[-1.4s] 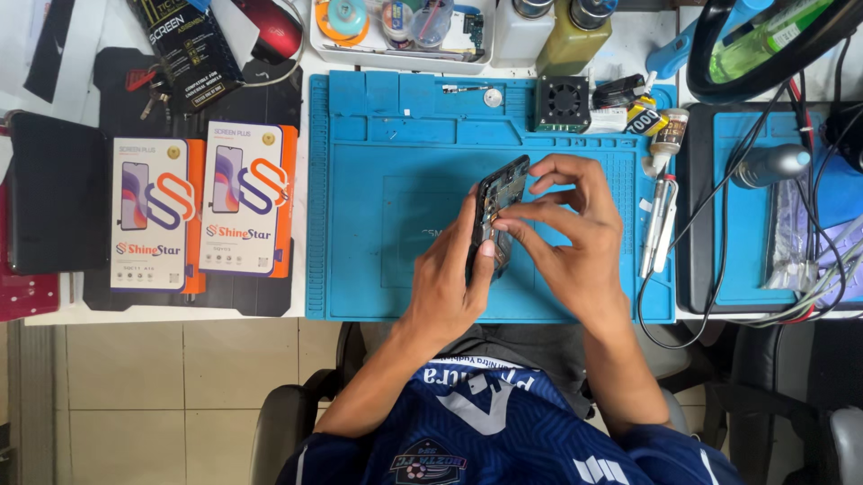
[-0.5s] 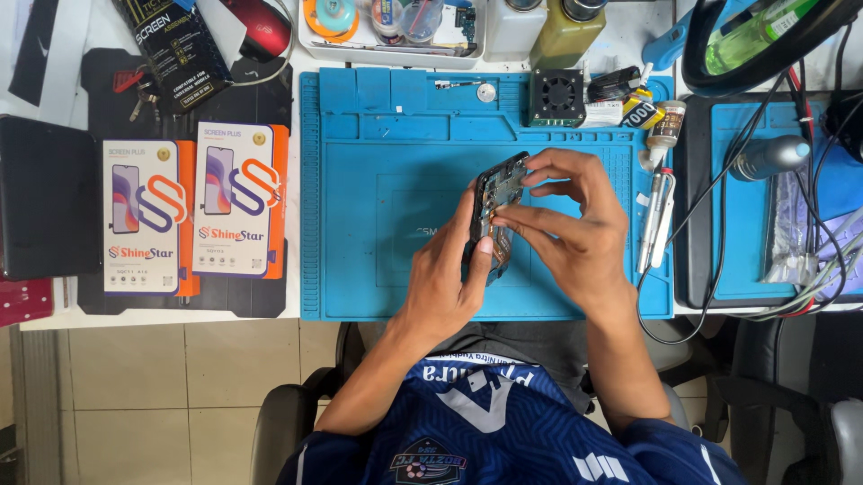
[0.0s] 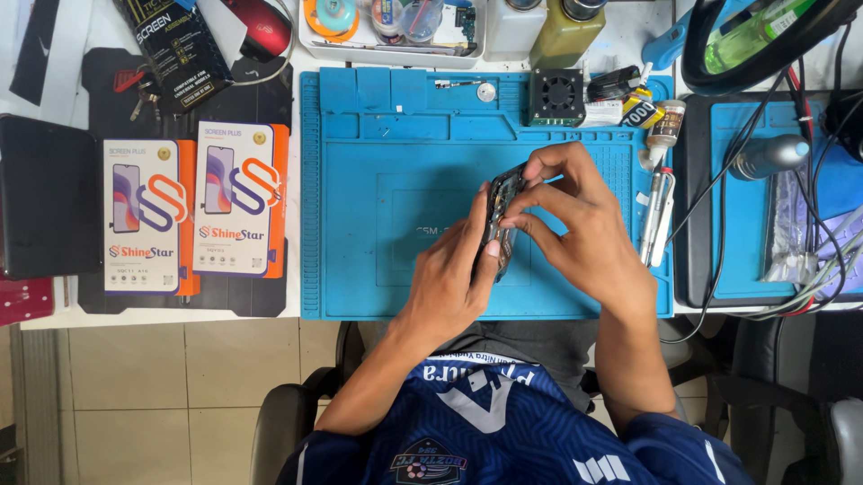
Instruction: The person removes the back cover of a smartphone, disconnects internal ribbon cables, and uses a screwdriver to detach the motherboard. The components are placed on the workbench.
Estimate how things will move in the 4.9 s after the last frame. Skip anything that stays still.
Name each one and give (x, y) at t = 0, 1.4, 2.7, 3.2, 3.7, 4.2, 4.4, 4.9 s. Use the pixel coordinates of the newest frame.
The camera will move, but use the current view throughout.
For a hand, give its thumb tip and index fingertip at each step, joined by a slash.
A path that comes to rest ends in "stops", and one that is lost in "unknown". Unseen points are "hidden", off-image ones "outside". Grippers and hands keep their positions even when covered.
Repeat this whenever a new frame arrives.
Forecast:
wide orange ribbon cable with white lettering: hidden (508, 225) (510, 232) (510, 232) (511, 232) (530, 245) (537, 258) (558, 259)
left hand: (493, 243)/(480, 184) (491, 244)/(462, 190) (493, 246)/(469, 193) (491, 247)/(468, 192) (485, 243)/(465, 188) (475, 237)/(450, 184) (471, 239)/(446, 185) (482, 240)/(451, 178)
right hand: (508, 220)/(513, 209) (519, 221)/(507, 197) (521, 218)/(513, 201) (522, 217)/(513, 203) (512, 230)/(506, 200) (538, 254)/(547, 243) (550, 261)/(564, 245) (579, 257)/(611, 232)

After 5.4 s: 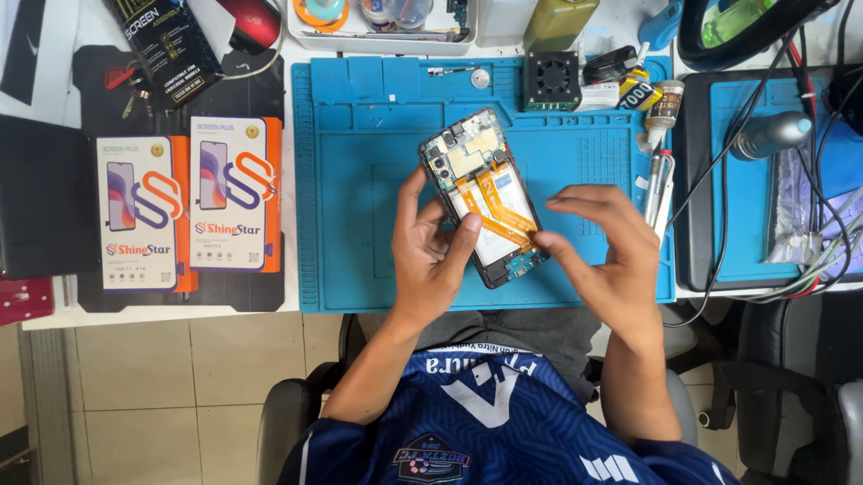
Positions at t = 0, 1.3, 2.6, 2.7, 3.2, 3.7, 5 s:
opened smartphone: (484, 198) (471, 189) (472, 184) (472, 185) (457, 182) (445, 182) (462, 199)
narrow orange ribbon cable: (487, 224) (523, 287) (523, 278) (520, 274) (597, 174) hidden (536, 218)
wide orange ribbon cable with white lettering: (498, 209) (490, 202) (490, 198) (490, 199) (472, 198) (465, 203) (487, 224)
left hand: (474, 217)/(432, 157) (474, 221)/(417, 152) (507, 241)/(430, 158) (505, 244)/(428, 159) (488, 247)/(404, 160) (489, 254)/(384, 172) (496, 263)/(401, 201)
right hand: (537, 236)/(555, 204) (519, 250)/(522, 237) (526, 237)/(518, 232) (530, 238)/(520, 233) (560, 215)/(579, 186) (534, 236)/(533, 215) (527, 271)/(515, 246)

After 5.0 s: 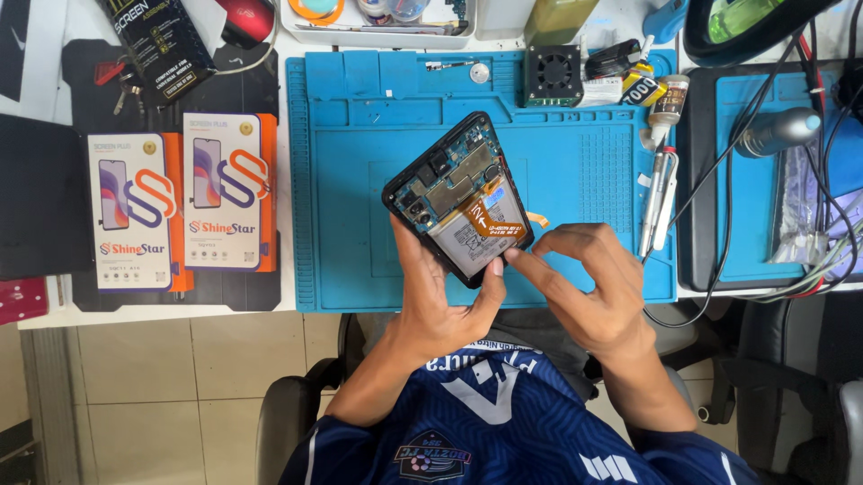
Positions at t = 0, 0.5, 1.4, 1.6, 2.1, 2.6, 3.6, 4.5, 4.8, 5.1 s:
opened smartphone: (461, 199) (460, 201) (464, 185) (468, 186) (471, 185) (476, 187) (478, 184) (491, 189) stops
wide orange ribbon cable with white lettering: (487, 225) (487, 228) (486, 205) (490, 205) (491, 204) (497, 203) (504, 202) (507, 191) (514, 189) (525, 210)
left hand: (497, 264)/(398, 202) (497, 269)/(400, 206) (497, 263)/(402, 160) (499, 262)/(407, 161) (501, 261)/(410, 159) (503, 260)/(419, 160) (508, 256)/(425, 166) (510, 261)/(440, 169) (512, 262)/(443, 171) (507, 265)/(434, 160)
right hand: (528, 273)/(515, 248) (528, 269)/(520, 253) (522, 245)/(524, 192) (530, 244)/(527, 195) (527, 247)/(526, 190) (539, 246)/(532, 202) (519, 219)/(525, 198) (501, 211)/(518, 168) (504, 211)/(520, 169) (541, 213)/(559, 198)

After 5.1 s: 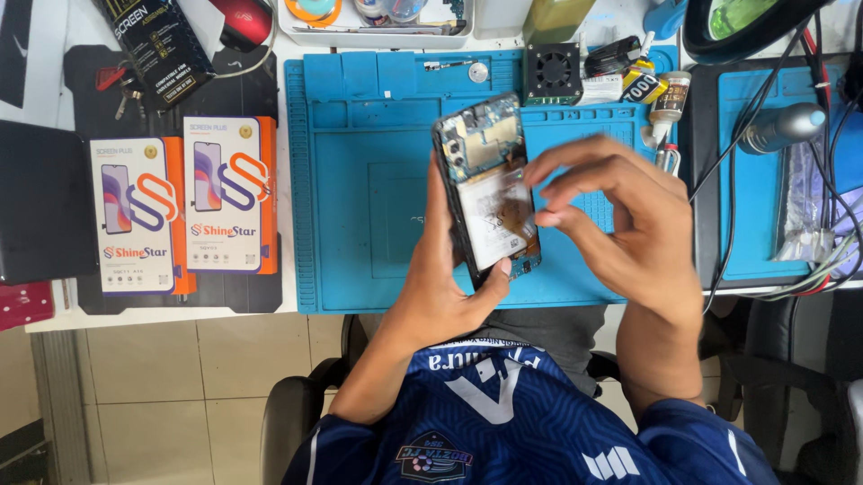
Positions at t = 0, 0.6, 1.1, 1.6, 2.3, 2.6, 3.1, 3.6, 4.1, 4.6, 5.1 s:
opened smartphone: (487, 189) (482, 183) (473, 182) (478, 185) (467, 180) (467, 177) (464, 178) (460, 181) (457, 178) (457, 178) (447, 170)
wide orange ribbon cable with white lettering: (519, 209) (561, 220) (560, 254) (571, 222) (569, 226) (486, 202) (493, 205) (492, 207) (498, 211) (496, 213) (490, 205)
left hand: (504, 264)/(430, 160) (514, 247)/(426, 157) (511, 243)/(412, 162) (508, 249)/(419, 173) (508, 218)/(416, 161) (506, 213)/(411, 155) (505, 207)/(406, 155) (502, 205)/(400, 158) (503, 212)/(401, 169) (499, 212)/(401, 167) (492, 203)/(400, 160)
right hand: (536, 212)/(553, 196) (534, 248)/(546, 185) (520, 248)/(540, 184) (526, 224)/(551, 175) (517, 223)/(596, 165) (504, 248)/(580, 161) (532, 247)/(558, 179) (538, 242)/(552, 187) (526, 236)/(551, 180) (524, 238)/(538, 187) (504, 258)/(507, 233)

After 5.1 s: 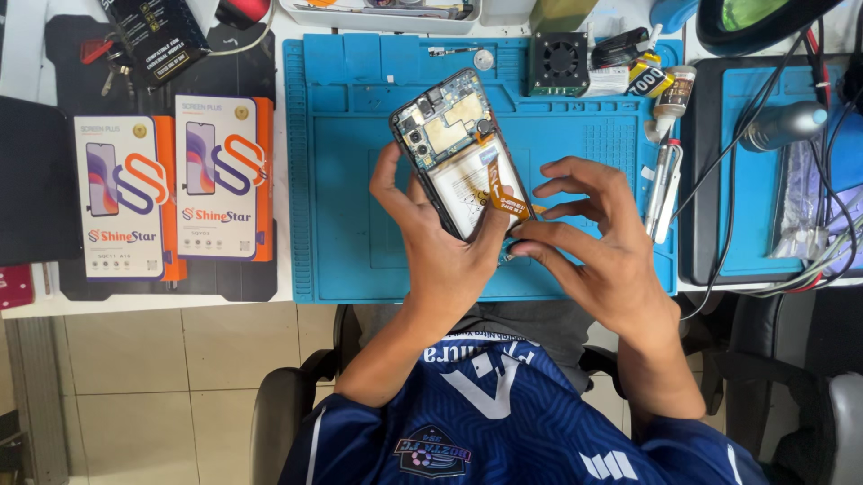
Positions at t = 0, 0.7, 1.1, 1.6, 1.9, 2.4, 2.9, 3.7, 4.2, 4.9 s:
opened smartphone: (458, 162) (474, 163) (476, 165) (478, 181) (475, 182) (481, 195) (483, 197) (491, 190) (504, 198) (526, 196)
wide orange ribbon cable with white lettering: (502, 199) (514, 201) (516, 204) (537, 225) (527, 230) (532, 243) (510, 230) (514, 222) (525, 236) (546, 230)
left hand: (503, 197)/(411, 150) (514, 201)/(427, 145) (516, 203)/(427, 148) (529, 224)/(428, 179) (523, 230)/(414, 181) (528, 241)/(423, 192) (539, 261)/(418, 171) (543, 254)/(425, 158) (544, 266)/(438, 166) (549, 281)/(450, 145)
right hand: (514, 254)/(519, 229) (522, 249)/(523, 233) (528, 249)/(524, 238) (529, 269)/(541, 235) (523, 281)/(537, 252) (524, 289)/(541, 265) (536, 268)/(548, 267) (531, 287)/(545, 267) (535, 298)/(557, 275) (553, 273)/(600, 225)

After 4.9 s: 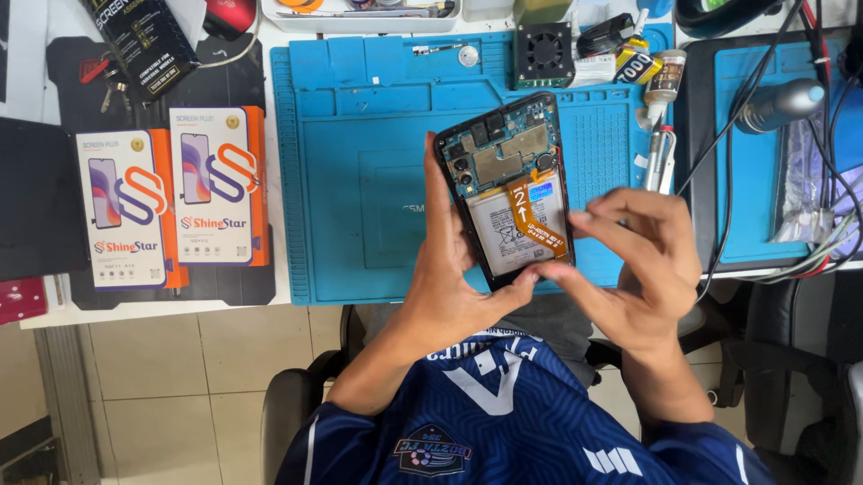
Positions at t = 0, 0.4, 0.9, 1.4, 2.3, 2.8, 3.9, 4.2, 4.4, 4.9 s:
opened smartphone: (506, 190) (496, 186) (491, 174) (473, 171) (491, 259) (485, 256) (488, 257) (471, 235) (458, 216) (435, 175)
wide orange ribbon cable with white lettering: (527, 224) (525, 217) (517, 206) (501, 200) (515, 250) (522, 276) (524, 277) (479, 228) (489, 241) (466, 225)
left hand: (534, 275)/(426, 142) (531, 256)/(414, 161) (528, 247)/(407, 148) (521, 243)/(374, 167) (526, 243)/(504, 197) (526, 228)/(490, 190) (520, 235)/(488, 192) (531, 221)/(525, 192) (514, 215)/(405, 175) (498, 206)/(390, 135)
right hand: (538, 267)/(582, 217) (546, 234)/(570, 215) (549, 226)/(557, 211) (557, 231)/(568, 210) (551, 228)/(552, 199) (543, 209)/(547, 197) (538, 203)/(547, 191) (536, 200)/(543, 193) (541, 188)/(542, 186) (504, 190)/(508, 161)

